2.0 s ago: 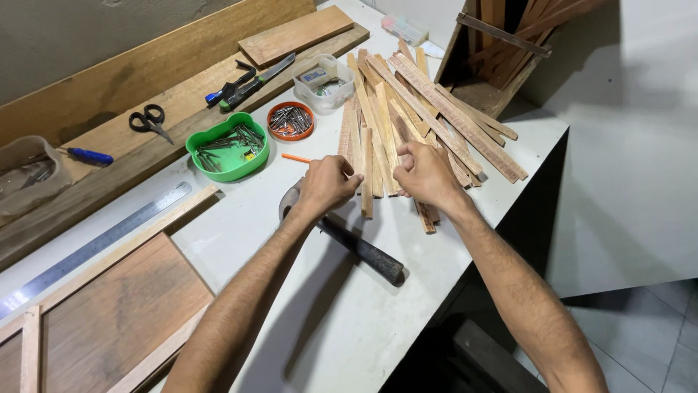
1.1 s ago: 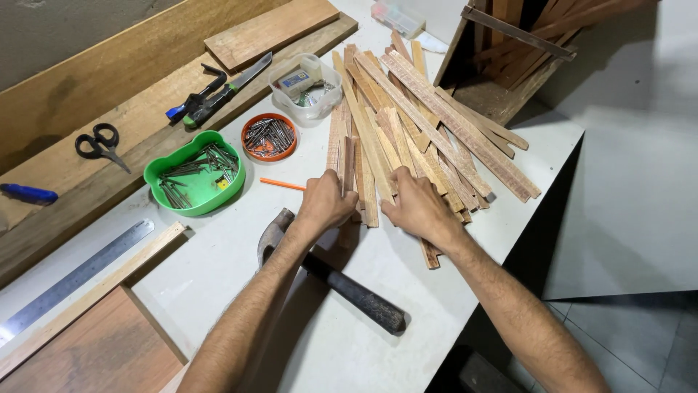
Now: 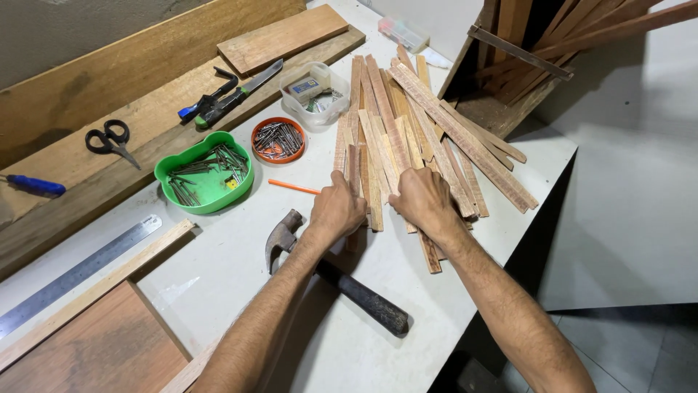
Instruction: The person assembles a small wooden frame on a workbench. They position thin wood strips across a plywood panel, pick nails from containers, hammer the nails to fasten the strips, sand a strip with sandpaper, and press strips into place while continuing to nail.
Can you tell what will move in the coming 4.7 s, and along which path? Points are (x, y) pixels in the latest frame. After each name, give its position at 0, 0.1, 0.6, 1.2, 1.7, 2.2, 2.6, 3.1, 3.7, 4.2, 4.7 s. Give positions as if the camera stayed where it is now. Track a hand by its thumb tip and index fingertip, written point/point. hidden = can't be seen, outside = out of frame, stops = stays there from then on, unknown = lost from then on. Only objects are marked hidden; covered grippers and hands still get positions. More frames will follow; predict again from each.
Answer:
golden-brown wood strip: hidden hidden hidden hidden hidden hidden hidden (398, 217) (153, 346) outside outside
short reddish wood strip: (353, 183) (353, 183) (351, 193) (353, 210) (353, 210) (353, 189) (350, 197) (352, 203) stops
yellowish wood strip: hidden hidden (418, 162) (351, 133) (409, 167) (413, 159) (413, 159) hidden hidden hidden hidden
left hand: (359, 199)/(338, 183) (359, 199)/(339, 184) (350, 193)/(333, 186) (334, 170)/(337, 163) (372, 193)/(361, 190) (398, 190)/(364, 180) (371, 192)/(354, 173) (359, 185)/(350, 184) (112, 265)/(128, 255) outside outside
right hand: (395, 198)/(409, 201) (394, 197)/(406, 198) (411, 197)/(416, 206) (386, 205)/(387, 220) (423, 207)/(428, 217) (401, 225)/(422, 224) (413, 220)/(419, 221) (416, 243)/(421, 248) (255, 332)/(259, 339) outside outside

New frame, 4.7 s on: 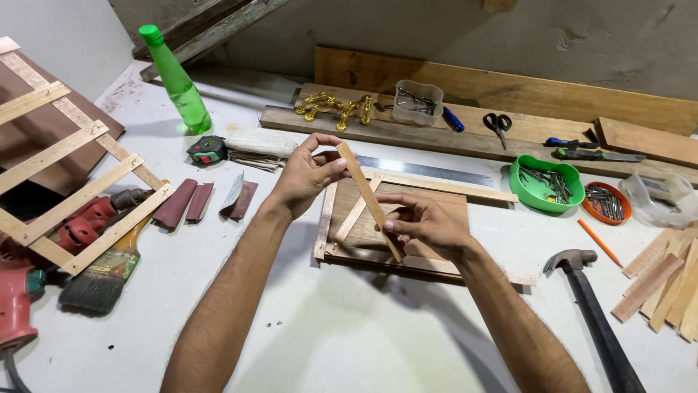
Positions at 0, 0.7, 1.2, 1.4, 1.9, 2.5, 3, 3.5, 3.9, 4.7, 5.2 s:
golden-brown wood strip: (370, 202) (457, 220) (564, 249) (640, 277) outside outside outside outside outside hidden hidden
narrow pale wood strip: hidden hidden hidden hidden hidden hidden hidden hidden hidden (689, 242) (693, 224)
short reddish wood strip: (647, 287) (647, 287) (647, 287) (647, 287) (647, 287) (647, 287) (649, 269) (652, 270) (650, 272) (674, 281) (674, 281)
left hand: (345, 161)/(342, 146) (438, 171)/(429, 158) (548, 198)/(533, 188) (615, 212)/(593, 209) outside/(689, 301) (696, 313)/(676, 278) (666, 280)/(648, 265) (670, 279)/(652, 260) (666, 276)/(648, 262) (678, 261)/(676, 255) (653, 261)/(650, 248)
right hand: (388, 225)/(377, 199) (475, 235)/(454, 221) (559, 262)/(541, 251) (629, 288)/(608, 277) outside outside outside (693, 305)/outside (680, 308)/(686, 316) outside (668, 304)/(680, 311)

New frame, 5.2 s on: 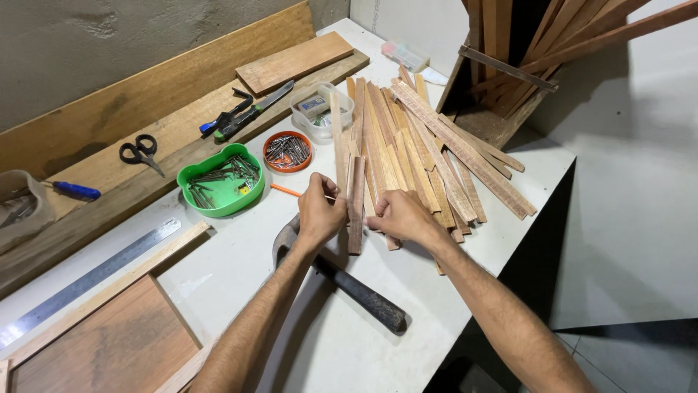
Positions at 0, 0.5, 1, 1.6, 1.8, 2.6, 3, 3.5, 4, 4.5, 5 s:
pale wide wood strip: hidden hidden (342, 196) (171, 271) (29, 356) outside outside outside outside outside outside
narrow pale wood strip: (338, 142) (368, 191) stops
left hand: (340, 195)/(329, 188) (363, 216)/(344, 204) (335, 201)/(336, 206) (182, 273)/(193, 267) (45, 340)/(71, 331) outside outside/(11, 392) outside outside outside outside
right hand: (372, 222)/(382, 219) (372, 223)/(380, 211) (363, 193)/(366, 206) (198, 242)/(198, 239) (72, 306)/(72, 302) (72, 389)/(76, 383) (70, 385)/(86, 374) outside/(82, 364) outside/(81, 370) outside/(61, 362) outside/(60, 363)

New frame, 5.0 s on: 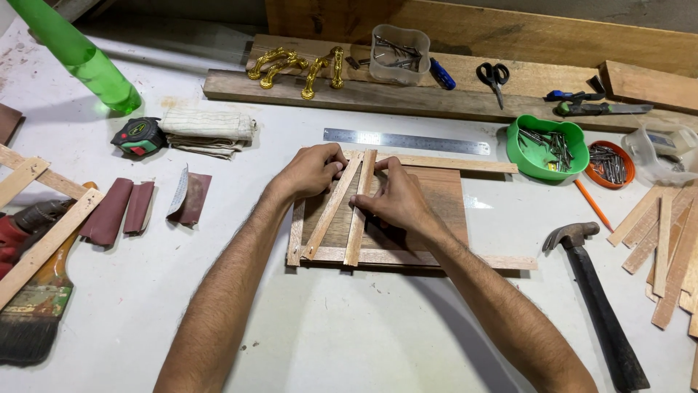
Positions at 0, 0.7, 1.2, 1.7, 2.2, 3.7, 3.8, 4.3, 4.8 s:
left hand: (341, 164)/(343, 167) (342, 164)/(344, 167) (350, 181)/(343, 167) (366, 209)/(345, 157) (366, 210)/(346, 159) (344, 139)/(333, 147) (346, 124)/(334, 130) (540, 141)/(525, 124) (685, 226)/(671, 206)
right hand: (355, 201)/(379, 170) (365, 198)/(391, 163) (368, 196)/(395, 168) (383, 188)/(396, 153) (384, 179)/(392, 156) (431, 172)/(438, 148) (459, 172)/(465, 145) outside outside

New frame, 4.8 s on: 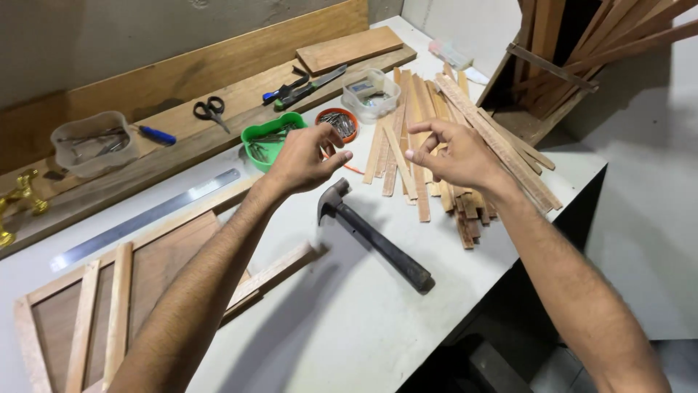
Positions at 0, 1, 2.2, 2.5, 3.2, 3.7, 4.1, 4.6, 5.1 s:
claw hammer with black handle: (373, 238) (373, 238) (373, 238) (372, 238) (344, 215) (259, 229) (240, 231) (235, 232) (209, 243)
pale wide wood strip: (118, 312) (118, 312) (118, 312) (118, 312) (118, 312) (118, 312) (139, 305) stops
small metal nail: hidden hidden (333, 146) (300, 157) (150, 206) (79, 257) (120, 247) (131, 244) (130, 244)
left hand: (348, 155)/(337, 146) (304, 115)/(306, 104) (329, 151)/(331, 144) (302, 165)/(304, 157) (157, 206)/(161, 202) (89, 259)/(91, 249) (126, 249)/(124, 247) (139, 246)/(134, 246) (139, 247)/(132, 246)
right hand: (408, 155)/(410, 131) (333, 128)/(334, 127) (338, 138)/(339, 155) (337, 213)/(358, 208) (314, 184)/(310, 196) (205, 221)/(213, 222) (186, 228)/(192, 231) (178, 228)/(188, 232) (146, 245)/(169, 244)

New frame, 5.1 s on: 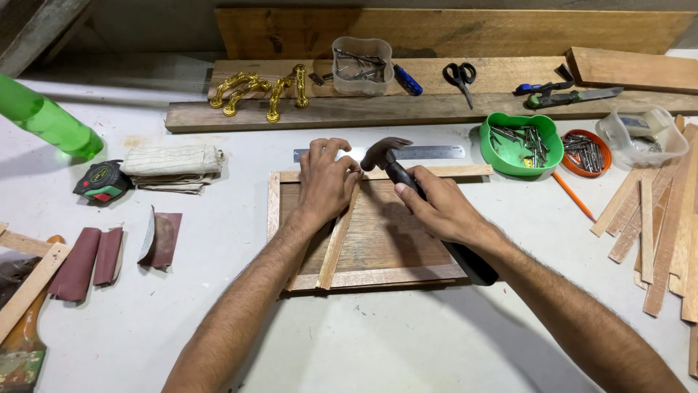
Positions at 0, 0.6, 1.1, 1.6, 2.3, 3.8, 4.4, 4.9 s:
claw hammer with black handle: (430, 212) (426, 200) (423, 215) (447, 241) (426, 204) (414, 194) (415, 192) (425, 210)
left hand: (360, 176)/(353, 173) (359, 180)/(351, 176) (356, 178)/(351, 173) (340, 186)/(330, 183) (351, 223)/(339, 203) (352, 220)/(341, 204) stops
right hand: (399, 190)/(408, 198) (402, 180)/(401, 178) (395, 191)/(400, 199) (416, 197)/(421, 211) (395, 190)/(404, 185) (386, 187)/(387, 171) (387, 188)/(389, 173) (393, 187)/(403, 187)

